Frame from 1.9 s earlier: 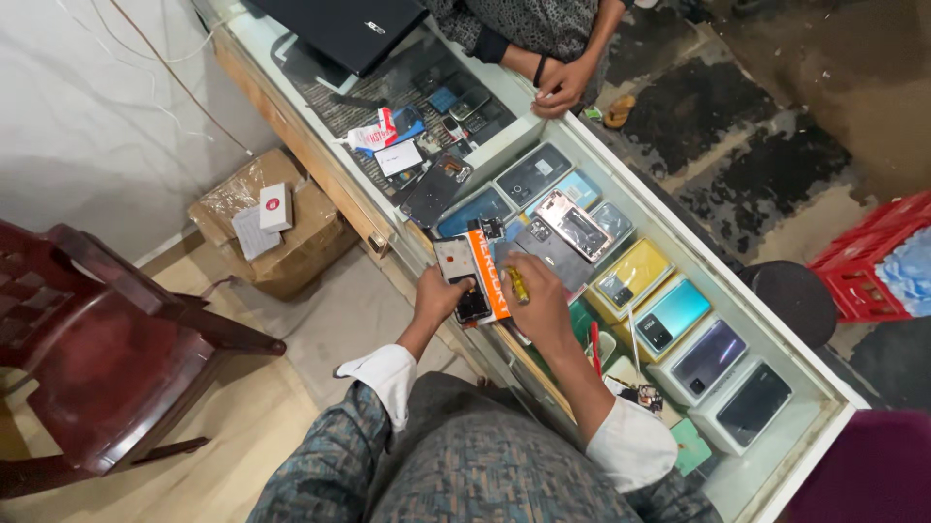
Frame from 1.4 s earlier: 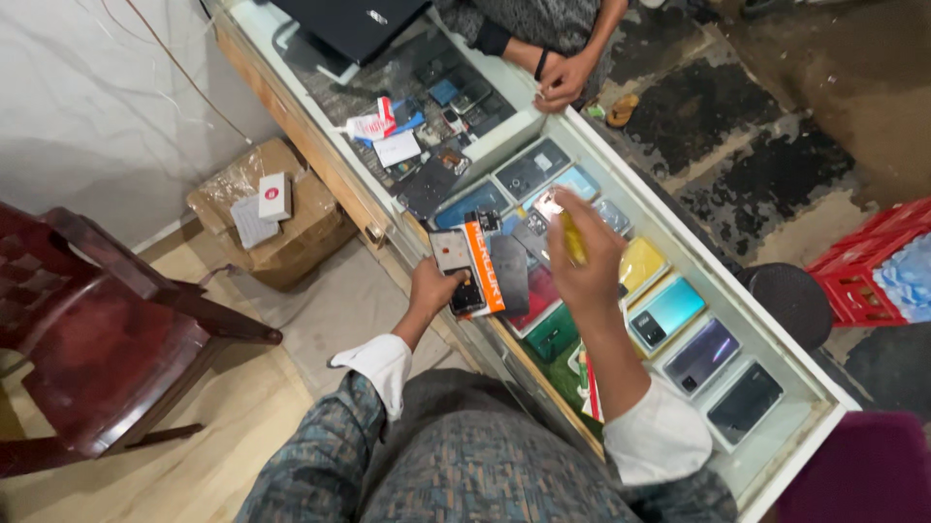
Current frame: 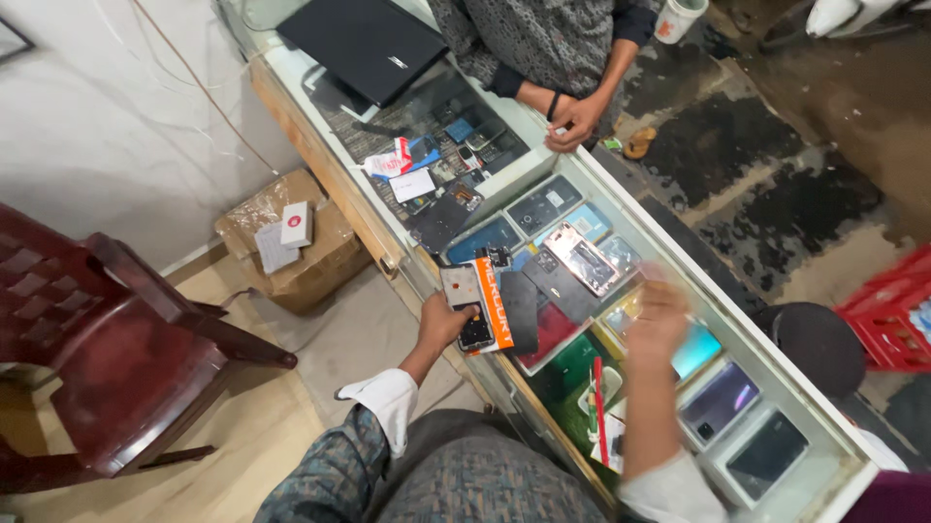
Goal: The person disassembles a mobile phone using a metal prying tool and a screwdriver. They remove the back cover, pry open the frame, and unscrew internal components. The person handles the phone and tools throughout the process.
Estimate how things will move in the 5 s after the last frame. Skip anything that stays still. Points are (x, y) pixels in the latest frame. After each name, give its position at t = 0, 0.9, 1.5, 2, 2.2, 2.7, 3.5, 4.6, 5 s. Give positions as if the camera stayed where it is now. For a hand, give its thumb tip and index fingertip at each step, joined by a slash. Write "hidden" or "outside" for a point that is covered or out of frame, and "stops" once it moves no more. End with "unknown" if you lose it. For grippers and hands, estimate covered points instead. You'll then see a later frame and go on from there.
grey and black phone display panel: (467, 305) (467, 305) (467, 306) (466, 305) (465, 304) (493, 330) (470, 363) (405, 419) (464, 345)
pink phone frame: (582, 259) (582, 259) (582, 259) (582, 259) (582, 259) (582, 259) (582, 259) (566, 259) (605, 248)
yellow screwdriver: hidden (815, 327) (702, 332) (597, 295) (578, 304) (551, 297) (545, 337) (588, 278) (624, 283)
left hand: (483, 303)/(472, 292) (483, 302)/(470, 293) (483, 302)/(471, 292) (481, 303)/(471, 293) (482, 302)/(474, 290) (510, 340)/(503, 321) (493, 379)/(488, 363) (422, 424)/(423, 410) (473, 345)/(465, 340)
right hand: (681, 276)/(678, 268) (832, 324)/(821, 307) (697, 304)/(697, 285) (584, 272)/(579, 244) (563, 281)/(558, 264) (521, 290)/(528, 279) (500, 326)/(509, 315) (558, 278)/(582, 247) (615, 241)/(611, 243)

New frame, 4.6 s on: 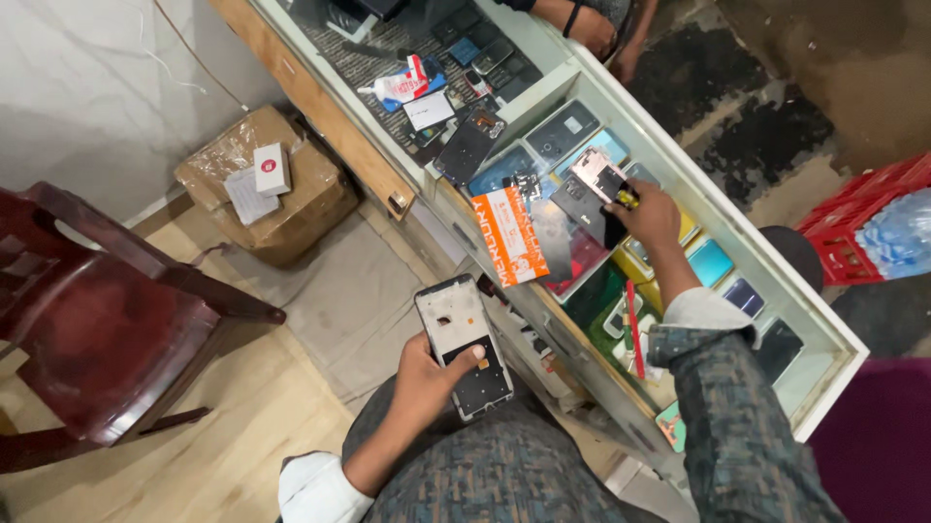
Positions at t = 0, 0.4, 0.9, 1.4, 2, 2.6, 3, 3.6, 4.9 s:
grey and black phone display panel: (463, 347) (504, 271) (526, 228) stops
pink phone frame: (604, 179) (645, 166) (656, 167) (589, 164) (574, 155) (564, 156) (575, 186) (624, 224) (342, 254)
yellow screwdriver: (626, 198) (663, 200) (660, 177) (656, 154) (704, 147) hidden hidden hidden (354, 223)
left hand: (478, 351)/(472, 339) (509, 273)/(497, 270) (531, 227)/(495, 224) (594, 153)/(583, 162) (572, 142)/(562, 155) (560, 148)/(553, 157) (572, 175)/(567, 182) (621, 224)/(611, 230) outside
right hand: (595, 199)/(618, 166) (658, 156)/(647, 161) (680, 180)/(640, 165) (614, 141)/(613, 140) (688, 117)/(691, 116) (692, 162)/(708, 134) unknown

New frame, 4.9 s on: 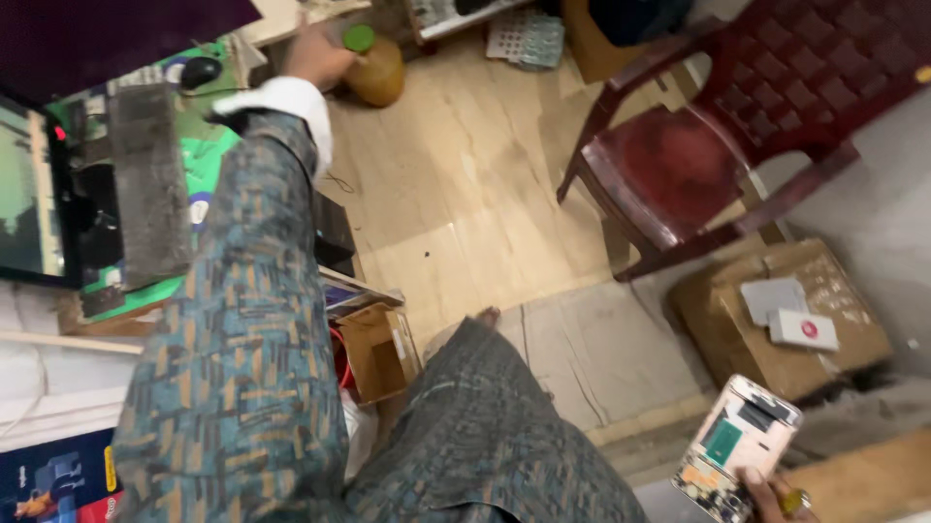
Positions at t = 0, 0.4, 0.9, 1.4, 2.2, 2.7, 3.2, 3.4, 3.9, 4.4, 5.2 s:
pink phone frame: (736, 449) (745, 417) (741, 437) outside outside outside outside outside outside outside outside
yellow screwdriver: (791, 501) (789, 497) (786, 491) outside outside outside outside outside outside outside outside
left hand: (388, 49)/(352, 29) (321, 29)/(289, 20) (529, 188)/(539, 176) outside outside outside outside outside outside outside outside
right hand: (740, 447)/(736, 445) (752, 409)/(748, 406) (752, 472)/(755, 462) outside outside outside outside outside outside outside outside

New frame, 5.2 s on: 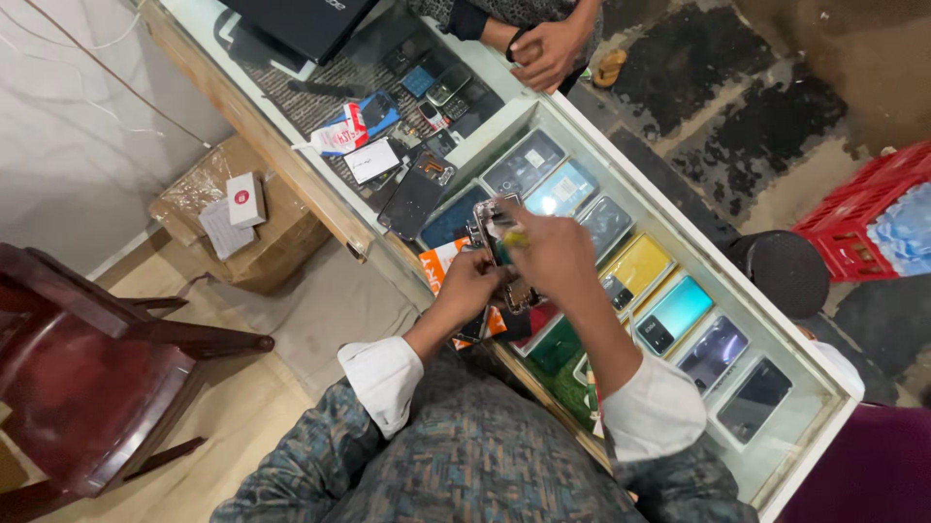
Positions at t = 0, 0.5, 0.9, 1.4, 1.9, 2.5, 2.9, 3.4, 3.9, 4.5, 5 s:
grey and black phone display panel: (471, 323) (471, 323) (471, 323) (471, 323) (471, 323) (471, 323) (471, 323) (471, 323) (471, 323) (473, 288) (472, 287)
pink phone frame: (506, 254) (508, 252) (501, 255) (508, 264) (516, 278) (512, 291) (514, 290) (537, 307) (633, 253) stops
yellow screwdriver: (514, 240) (525, 250) (540, 268) (585, 324) (566, 353) (545, 360) (555, 372) (587, 346) (670, 284) (729, 286) (612, 249)
left hand: (511, 267)/(516, 267) (513, 263)/(517, 266) (504, 265)/(510, 265) (508, 275)/(516, 274) (515, 286)/(523, 283) (511, 310)/(517, 308) (515, 305)/(518, 304) (538, 317)/(542, 320) (435, 302)/(419, 329) (489, 302)/(456, 248) (485, 297)/(455, 263)
right hand: (516, 247)/(509, 207) (516, 262)/(511, 218) (518, 268)/(526, 236) (572, 294)/(583, 273) (577, 313)/(584, 295) (531, 351)/(546, 332) (537, 343)/(536, 335) (569, 329)/(562, 329) (650, 258)/(651, 270) (720, 250)/(722, 242) (630, 224)/(599, 183)

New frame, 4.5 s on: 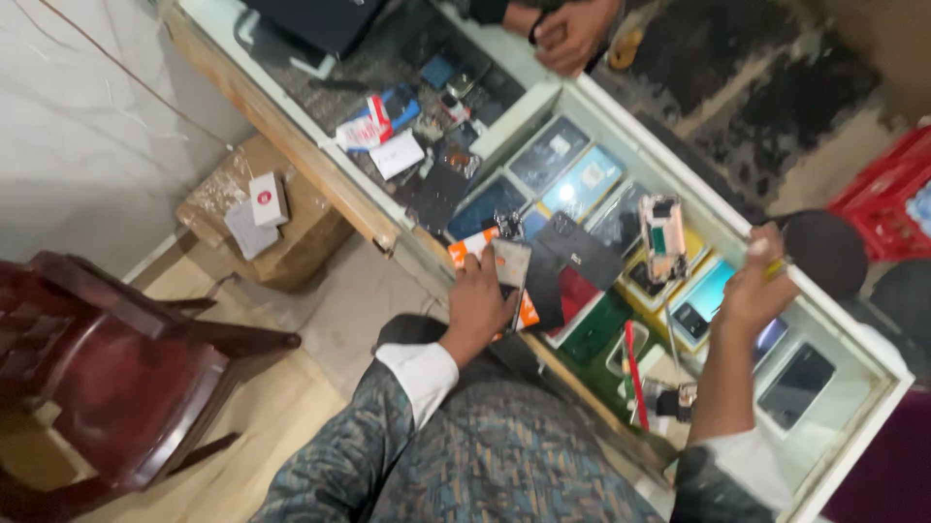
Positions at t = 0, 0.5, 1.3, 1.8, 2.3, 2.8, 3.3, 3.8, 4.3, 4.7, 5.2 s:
grey and black phone display panel: (508, 279) (508, 278) (464, 304) (432, 318) (397, 342) (327, 398) (379, 391) (474, 335) (488, 327) stops
yellow screwdriver: (772, 269) (651, 235) (742, 322) (634, 266) (691, 310) (602, 334) (556, 407) (540, 340) (534, 312) (549, 308) (557, 296)
orange Mercury packet: (486, 267) (486, 267) (486, 267) (486, 267) (486, 267) (486, 267) (486, 267) (486, 267) (486, 267) (489, 286) (498, 290)
left hand: (519, 292)/(485, 239) (516, 287)/(484, 254) (460, 287)/(458, 274) (437, 292)/(437, 275) (408, 311)/(409, 293) (364, 355)/(367, 340) (421, 347)/(415, 325) (483, 305)/(467, 277) (497, 308)/(480, 283) (496, 322)/(480, 299) (496, 324)/(482, 307)
right hand: (762, 231)/(763, 223) (671, 208)/(636, 166) (743, 298)/(797, 268) (626, 233)/(659, 179) (692, 285)/(724, 255) (601, 297)/(582, 281) (541, 378)/(546, 359) (518, 325)/(531, 307) (521, 296)/(529, 290) (522, 294)/(534, 289) (534, 275)/(541, 276)

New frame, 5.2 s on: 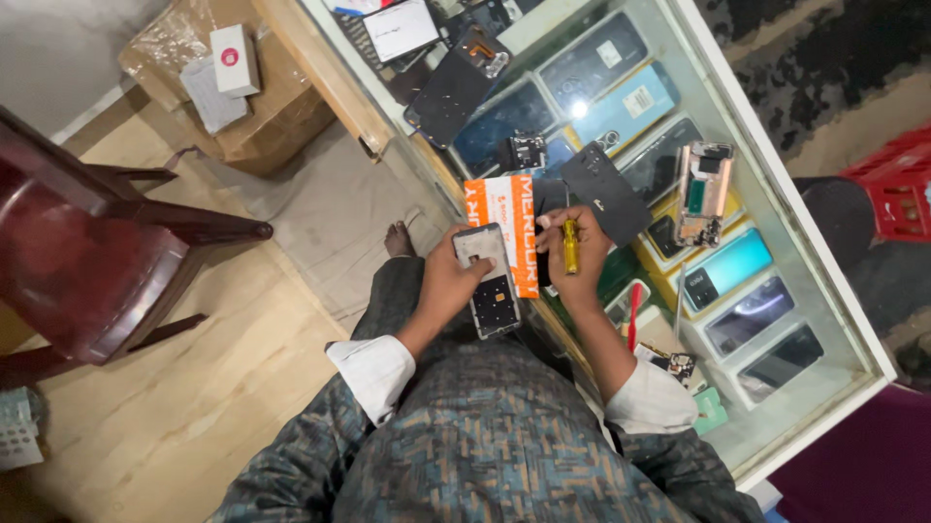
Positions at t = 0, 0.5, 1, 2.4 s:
yellow screwdriver: (569, 243) (655, 310) (637, 285) (654, 365)
left hand: (492, 261)/(479, 239) (491, 259)/(478, 231) (499, 246)/(485, 213) (483, 236)/(471, 200)
right hand: (547, 215)/(555, 216) (639, 269)/(650, 275) (626, 259)/(640, 262) (657, 326)/(653, 303)

